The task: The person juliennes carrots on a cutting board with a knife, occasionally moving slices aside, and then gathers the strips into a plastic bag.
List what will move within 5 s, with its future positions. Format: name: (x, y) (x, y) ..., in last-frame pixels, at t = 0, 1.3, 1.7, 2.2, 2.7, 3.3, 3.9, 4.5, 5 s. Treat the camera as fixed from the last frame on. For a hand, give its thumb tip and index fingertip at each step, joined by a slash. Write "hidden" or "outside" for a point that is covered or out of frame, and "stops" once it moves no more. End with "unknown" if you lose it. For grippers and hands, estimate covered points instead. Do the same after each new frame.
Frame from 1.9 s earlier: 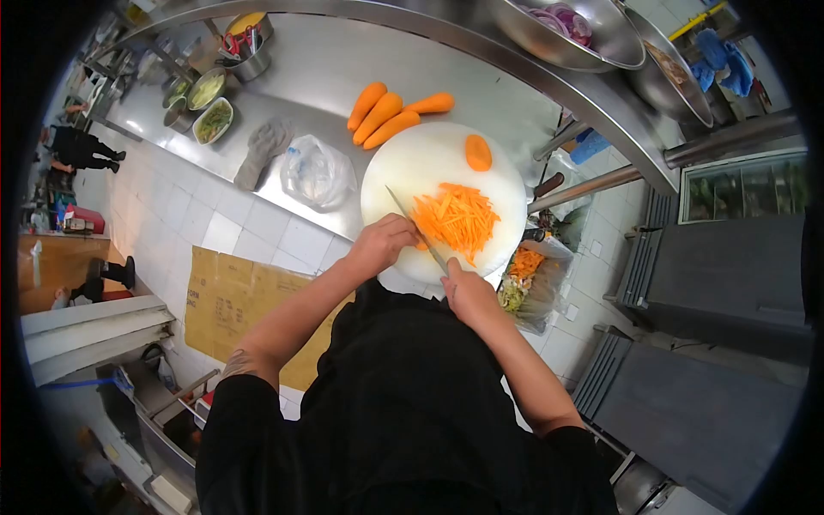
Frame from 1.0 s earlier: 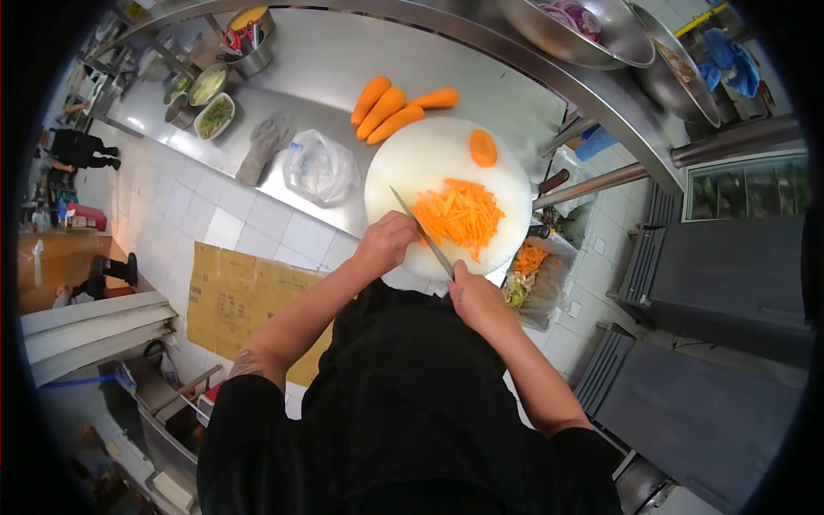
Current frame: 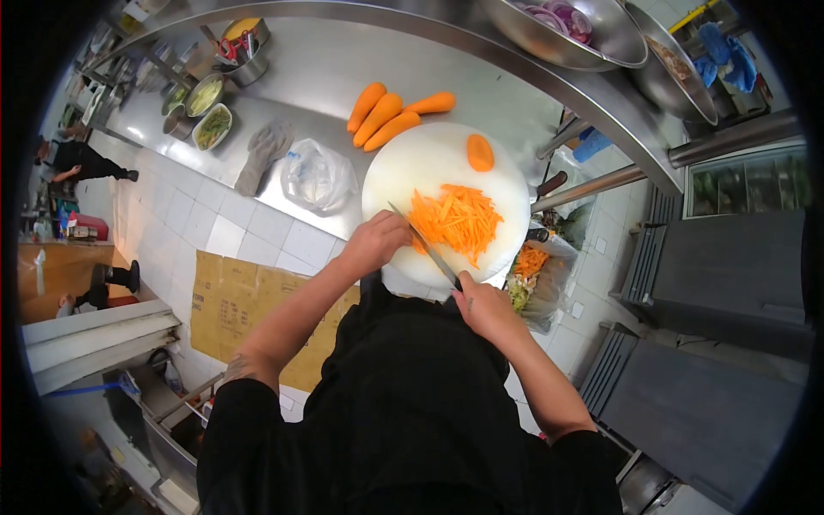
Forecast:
red-handled knife: (431, 251) (450, 239) (467, 252) (514, 295) (476, 307) (441, 254) (448, 249) (439, 246) (435, 245)
carrot chunk: (479, 152) (479, 152) (479, 152) (479, 152) (480, 160) (420, 143) (417, 249) stops
left hand: (400, 242)/(405, 241) (408, 237)/(413, 237) (447, 280)/(462, 254) (444, 251)/(467, 229) (465, 159)/(490, 153) (419, 159)/(420, 134) (405, 260)/(429, 237) (408, 261)/(420, 250) (407, 258)/(418, 251)
right hand: (454, 293)/(466, 285) (469, 286)/(482, 277) (481, 296)/(492, 278) (530, 342)/(544, 324) (498, 343)/(507, 327) (463, 295)/(469, 285) stops

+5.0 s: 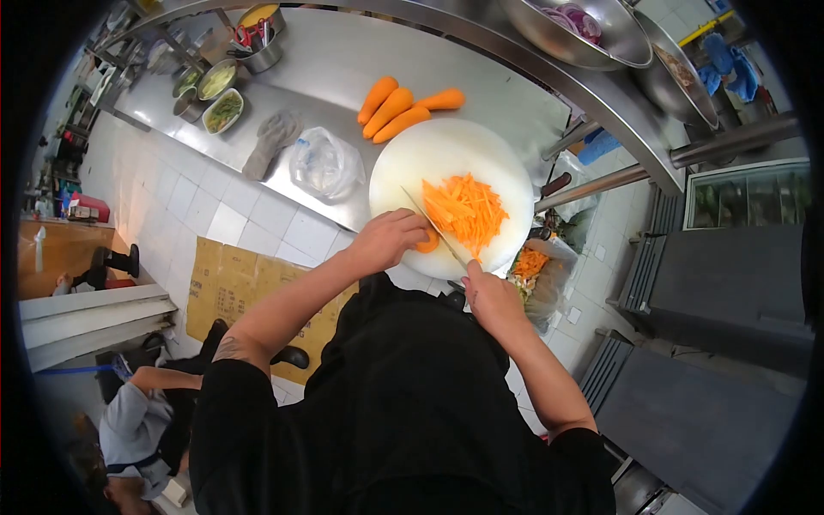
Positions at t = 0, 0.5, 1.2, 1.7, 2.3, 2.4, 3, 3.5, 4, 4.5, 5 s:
red-handled knife: (440, 236) (440, 239) (433, 232) (435, 239) (433, 241) (427, 232) (427, 235) (429, 241) (422, 237) (429, 244) (424, 245)
left hand: (412, 248)/(423, 241) (413, 248)/(423, 241) (411, 248)/(417, 242) (410, 247)/(418, 241) (411, 246)/(415, 242) (411, 244)/(415, 241) (412, 243)/(412, 243) (409, 244)/(409, 245) stops
right hand: (464, 281)/(475, 279) (465, 284)/(476, 283) (456, 281)/(466, 278) (458, 287)/(469, 283) (455, 285)/(467, 281) (450, 277)/(460, 274) (448, 282)/(460, 277) (449, 283)/(462, 278) (441, 281)/(453, 278) (453, 284)/(466, 280) (444, 288)/(456, 284)

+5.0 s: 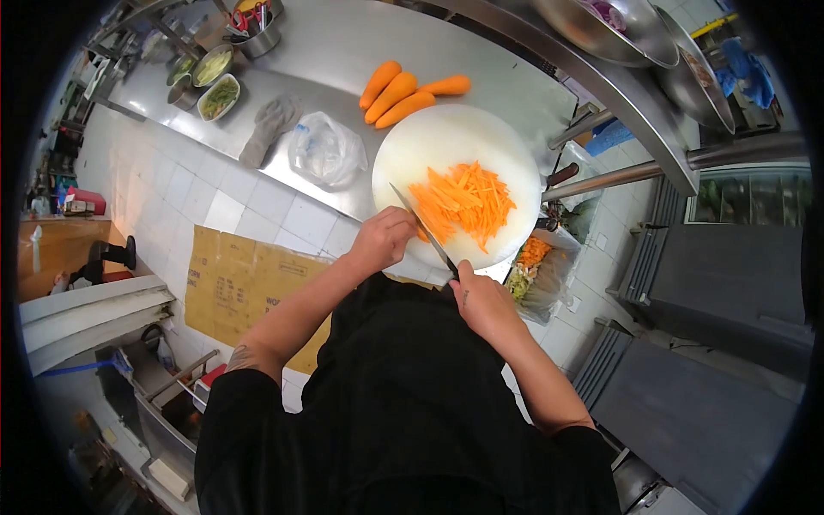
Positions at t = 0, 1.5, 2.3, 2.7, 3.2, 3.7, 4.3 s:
red-handled knife: (430, 236) (436, 230) (469, 231) (485, 245) (563, 294) (549, 288) (538, 265)
julienned carrot strips: (466, 201) (466, 201) (478, 199) (484, 198) (482, 208) (484, 208) (462, 194)
left hand: (405, 233)/(409, 234) (408, 233)/(411, 232) (459, 263)/(480, 235) (463, 254)/(490, 228) (449, 242)/(489, 200) (463, 219)/(489, 206) (472, 147)/(473, 131)
right hand: (451, 280)/(463, 276) (451, 271)/(464, 264) (488, 275)/(498, 255) (504, 281)/(512, 267) (576, 347)/(589, 334) (553, 345)/(565, 334) (547, 321)/(557, 310)

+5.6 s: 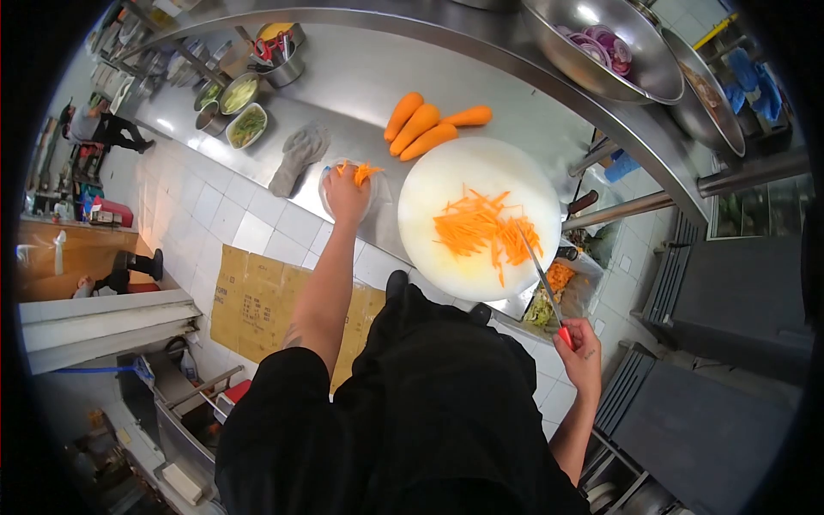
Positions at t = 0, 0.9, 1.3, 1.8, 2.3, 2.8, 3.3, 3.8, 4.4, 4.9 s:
red-handled knife: (545, 283) (513, 192) (513, 192) (513, 192) (513, 192) (513, 192) (513, 192) (513, 192) (507, 187) (534, 268)
julienned carrot strips: (484, 227) (484, 227) (484, 227) (484, 227) (484, 227) (484, 227) (484, 227) (484, 227) (489, 229) (510, 235)
clear plastic bag: (348, 191) (348, 191) (348, 189) (348, 173) (355, 177) (351, 180) (355, 180) stops
left hand: (364, 178)/(353, 166) (357, 183)/(348, 171) (354, 184)/(343, 173) (372, 177)/(364, 160) (363, 177)/(363, 167) (343, 190)/(343, 186) (331, 180)/(330, 162) (328, 182)/(310, 151) (470, 251)/(471, 188) (505, 253)/(491, 206)
right hand: (553, 337)/(563, 323) (379, 188)/(379, 187) (371, 184)/(376, 184) (380, 166)/(382, 161) (386, 164)/(391, 156) (382, 164)/(384, 155) (378, 169)/(379, 145) (390, 164)/(383, 149) (538, 233)/(541, 204) (519, 323)/(535, 298)

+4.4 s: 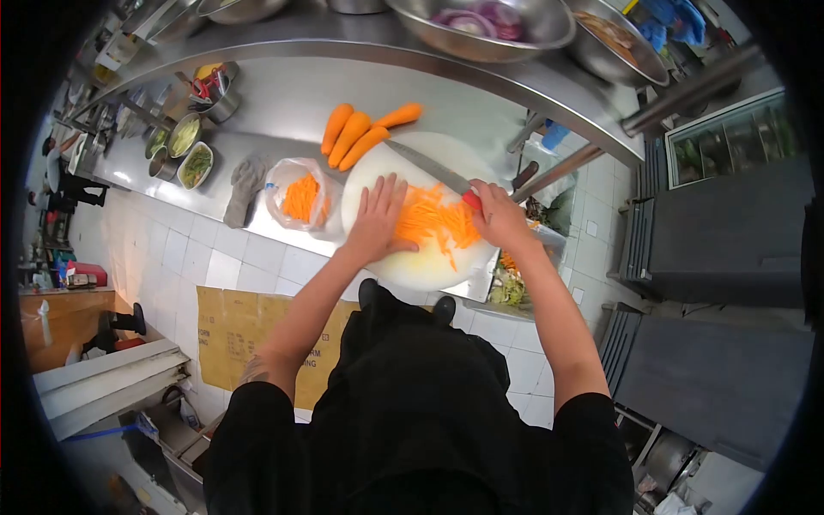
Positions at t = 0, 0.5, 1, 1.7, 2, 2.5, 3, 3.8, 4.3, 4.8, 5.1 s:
red-handled knife: (444, 175) (485, 248) (461, 292) (417, 266) (458, 265) (482, 287) (485, 284) (448, 261) (444, 277) (426, 273) (407, 255)
julienned carrot strips: (431, 219) (453, 220) (430, 229) (409, 190) (416, 196) (301, 216) (303, 193) stops
left hand: (417, 243)/(404, 182) (450, 238)/(427, 196) (438, 201)/(438, 166) (405, 184)/(401, 164) (392, 175)/(412, 165) (283, 197)/(305, 186) (283, 162)/(288, 172) (381, 203)/(392, 184) (404, 235)/(425, 199) (411, 243)/(430, 213) (386, 224)/(396, 187)
right hand: (480, 212)/(476, 184) (478, 303)/(490, 276) (451, 330)/(452, 323) (411, 309)/(421, 304) (445, 316)/(448, 311) (472, 323)/(473, 322) (474, 322)/(474, 317) (459, 299)/(464, 283) (443, 309)/(440, 310) (420, 301)/(418, 301) (400, 289)/(404, 295)

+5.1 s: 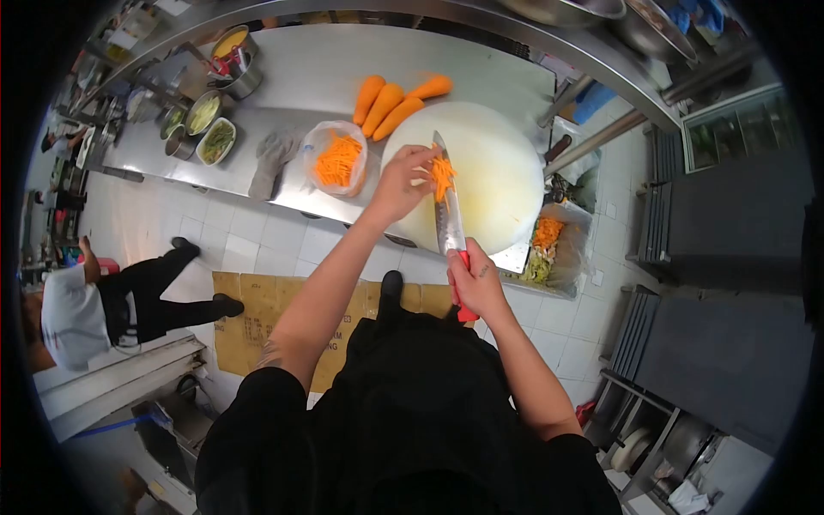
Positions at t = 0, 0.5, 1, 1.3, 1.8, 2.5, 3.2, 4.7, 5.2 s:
red-handled knife: (449, 221) (364, 181) (351, 178) (353, 176) (396, 173) (550, 228) (519, 229) (519, 220) (526, 249)
whole peeled carrot: (431, 88) (431, 88) (431, 88) (431, 88) (431, 88) (431, 88) (431, 88) (487, 207) (486, 206)
left hand: (432, 187)/(443, 150) (331, 157)/(334, 137) (341, 148)/(340, 141) (330, 148)/(326, 143) (332, 152)/(335, 145) (453, 189)/(446, 185) (352, 74)/(352, 59) (493, 218)/(490, 193) (492, 215)/(489, 192)
right hand: (448, 252)/(451, 259) (367, 208)/(380, 215) (353, 207)/(364, 217) (356, 208)/(367, 216) (395, 215)/(398, 216) (560, 265)/(559, 271) (514, 273)/(512, 278) (533, 267)/(540, 264) (542, 298)/(549, 297)

